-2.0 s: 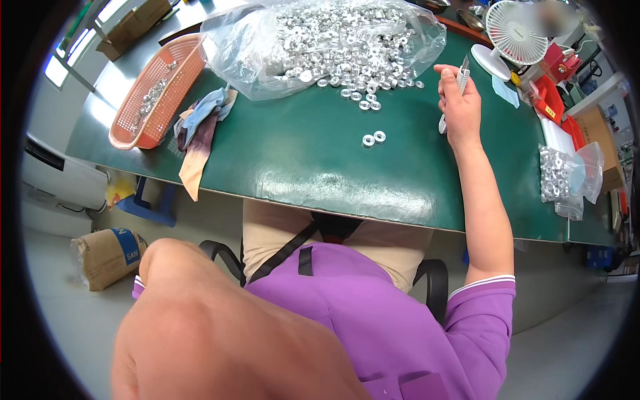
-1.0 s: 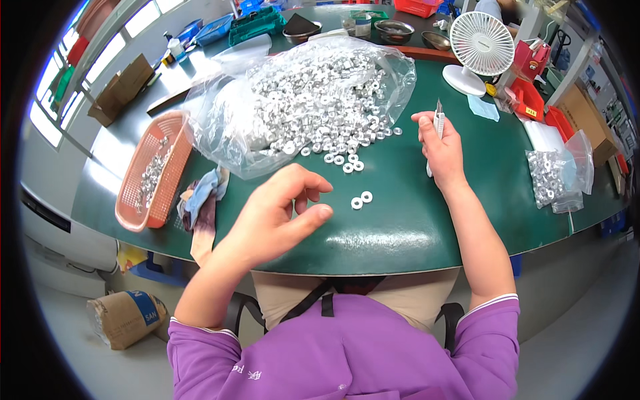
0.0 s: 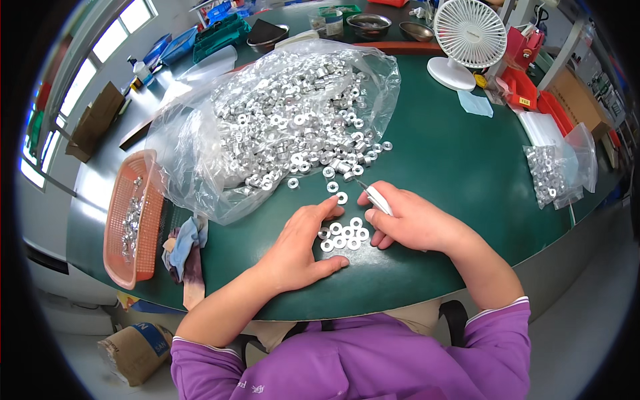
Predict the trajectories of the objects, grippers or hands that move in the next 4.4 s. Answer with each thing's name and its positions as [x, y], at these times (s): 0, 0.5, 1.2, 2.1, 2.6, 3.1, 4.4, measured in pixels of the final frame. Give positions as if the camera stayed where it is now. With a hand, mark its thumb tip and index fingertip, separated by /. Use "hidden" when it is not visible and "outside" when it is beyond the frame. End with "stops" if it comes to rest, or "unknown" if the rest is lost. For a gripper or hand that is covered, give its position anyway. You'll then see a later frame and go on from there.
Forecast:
white utility knife: [385, 206] [374, 197] [382, 178] [402, 175] [398, 172] [394, 164] [378, 193]
handful of metal washers: [341, 235] [335, 232] [320, 234] [281, 215] [262, 200] [132, 205] hidden
left hand: [341, 264]/[336, 200] [348, 258]/[339, 205] [332, 238]/[327, 228] [276, 184]/[292, 200] [247, 171]/[265, 181] [113, 185]/[114, 200] [332, 237]/[344, 207]
right hand: [367, 212]/[363, 202] [358, 199]/[350, 190] [366, 177]/[357, 168] [382, 173]/[374, 158] [379, 173]/[371, 156] [375, 162]/[370, 149] [367, 200]/[353, 171]

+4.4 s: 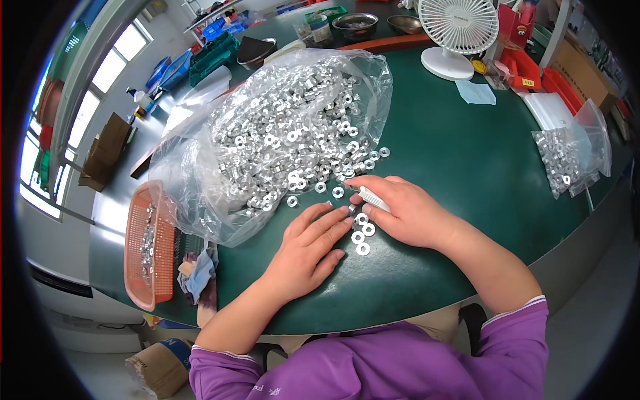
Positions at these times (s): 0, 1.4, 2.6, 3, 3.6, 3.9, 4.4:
white utility knife: [378, 202] [377, 209] [384, 175] [382, 174] [396, 180] [392, 189] hidden
handful of metal washers: [346, 215] [343, 235] [347, 244] [316, 234] [276, 235] [278, 230] [279, 226]
left hand: [335, 250]/[344, 220] [337, 257]/[330, 200] [357, 253]/[351, 240] [325, 232]/[320, 224] [264, 201]/[288, 216] [268, 200]/[288, 217] [268, 198]/[288, 209]
right hand: [367, 211]/[350, 182] [363, 216]/[348, 192] [367, 179]/[360, 168] [366, 178]/[356, 166] [376, 185]/[368, 165] [372, 193]/[367, 167] unknown

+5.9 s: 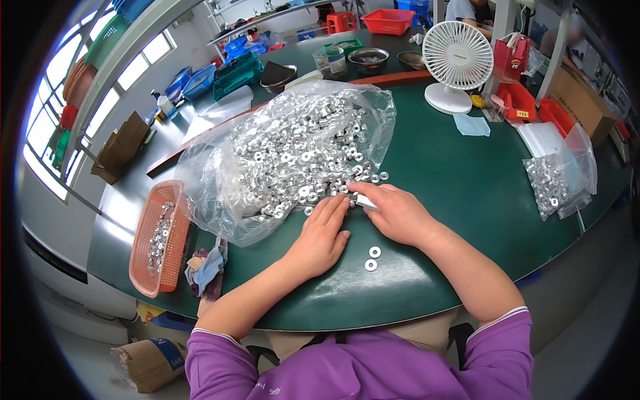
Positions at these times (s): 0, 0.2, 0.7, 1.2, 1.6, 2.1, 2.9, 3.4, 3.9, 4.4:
white utility knife: [369, 203] [375, 206] [370, 224] [366, 232] [373, 213] [384, 204] [361, 211] [344, 227] [365, 209] [360, 210]
handful of metal washers: [340, 201] [344, 218] [342, 228] [334, 232] [339, 226] [356, 240] [345, 235] stops
single metal washer: hidden hidden hidden hidden hidden [341, 245] [311, 216] [319, 223] [322, 221] [316, 209]
left hand: [345, 235]/[347, 200] [345, 264]/[352, 225] [338, 265]/[338, 221] [333, 259]/[317, 208] [341, 258]/[326, 198] [345, 268]/[348, 242] [305, 220]/[304, 209] [317, 230]/[309, 209] [315, 216]/[315, 203] [313, 216]/[311, 204]
right hand: [369, 211]/[354, 186] [368, 214]/[355, 189] [362, 229]/[347, 210] [355, 242]/[346, 220] [364, 219]/[358, 198] [373, 209]/[371, 191] [361, 219]/[357, 194] [346, 235]/[339, 218] [354, 229]/[338, 217] [353, 220]/[342, 204]

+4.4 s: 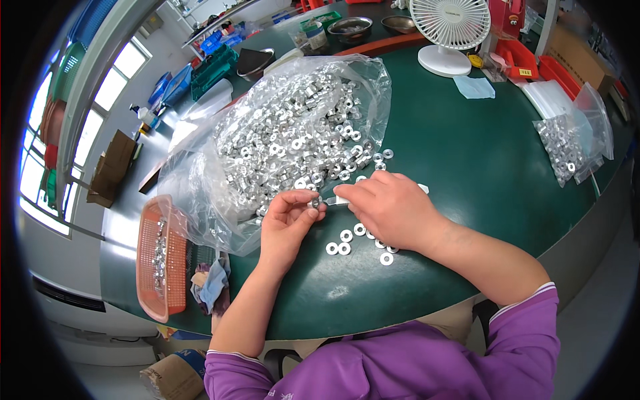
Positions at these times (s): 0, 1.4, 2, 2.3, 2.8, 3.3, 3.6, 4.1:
white utility knife: [365, 197] [352, 186] [379, 199] [379, 204] [386, 205] [383, 200] [383, 201] [386, 192]
handful of metal washers: [352, 238] [352, 238] [352, 238] [374, 248] [379, 247] [376, 258] [367, 260] [361, 262]
single metal washer: [315, 202] hidden [336, 237] hidden hidden hidden hidden hidden
left hand: [313, 211]/[309, 197] [302, 222]/[299, 212] [325, 256]/[337, 218] [345, 266]/[343, 215] [381, 279]/[362, 225] [371, 256]/[366, 233] [364, 264]/[356, 238] [364, 257]/[357, 243]
right hand: [358, 210]/[343, 194] [375, 199]/[355, 180] [378, 207]/[369, 184] [370, 214]/[362, 196] [374, 208]/[375, 204] [369, 205]/[368, 200] [369, 205]/[367, 200] [371, 195]/[368, 191]

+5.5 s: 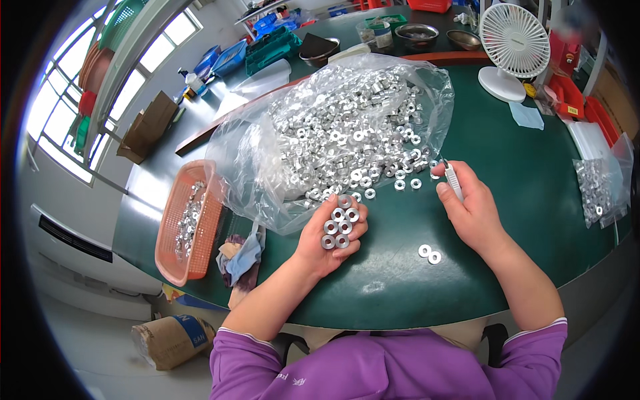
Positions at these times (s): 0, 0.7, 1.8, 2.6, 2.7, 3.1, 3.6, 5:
white utility knife: [455, 185] [463, 177] [442, 179] [448, 181] [446, 182] [445, 184] [443, 182] [455, 183]
blue and peach rag: [241, 260] [241, 260] [250, 253] [381, 223] [367, 224] [349, 224] [360, 222] [239, 241]
handful of metal washers: [339, 223] [218, 188] hidden hidden hidden hidden hidden hidden
left hand: [331, 192]/[352, 208] [200, 173]/[214, 174] [253, 260]/[246, 243] [390, 233]/[382, 204] [376, 234]/[366, 206] [359, 227]/[344, 200] [369, 230]/[363, 202] [241, 232]/[232, 235]

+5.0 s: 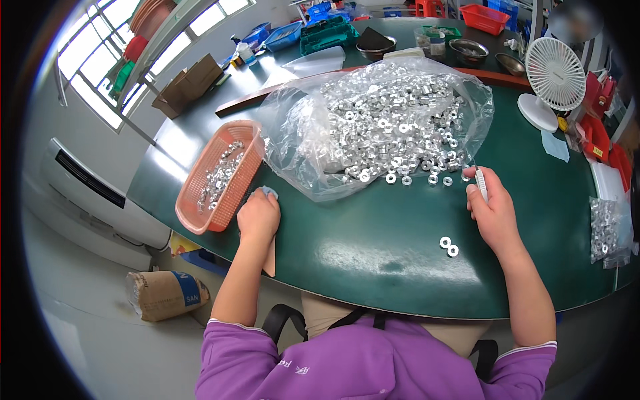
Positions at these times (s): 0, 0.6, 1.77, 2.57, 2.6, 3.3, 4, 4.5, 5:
white utility knife: [482, 187] [484, 180] [469, 197] [458, 202] [456, 203] [468, 227] [479, 191] [482, 184] [487, 184]
blue and peach rag: [267, 203] [236, 220] [267, 210] stops
handful of metal washers: hidden hidden [425, 215] [426, 214] [426, 214] [418, 216] [415, 221] [401, 223] [374, 199]
left hand: [270, 196]/[260, 198] [232, 220]/[225, 211] [413, 241]/[438, 214] [416, 242]/[422, 185] [416, 242]/[420, 184] [416, 256]/[412, 171] [421, 231]/[414, 212] [410, 232]/[410, 219] [382, 176]/[389, 191]
right hand: [469, 188]/[466, 176] [475, 184]/[472, 164] [460, 201]/[455, 176] [455, 207]/[444, 181] [454, 209]/[442, 182] [456, 229]/[461, 230] [466, 183]/[463, 182] [469, 174]/[468, 173] [474, 178]/[471, 176]

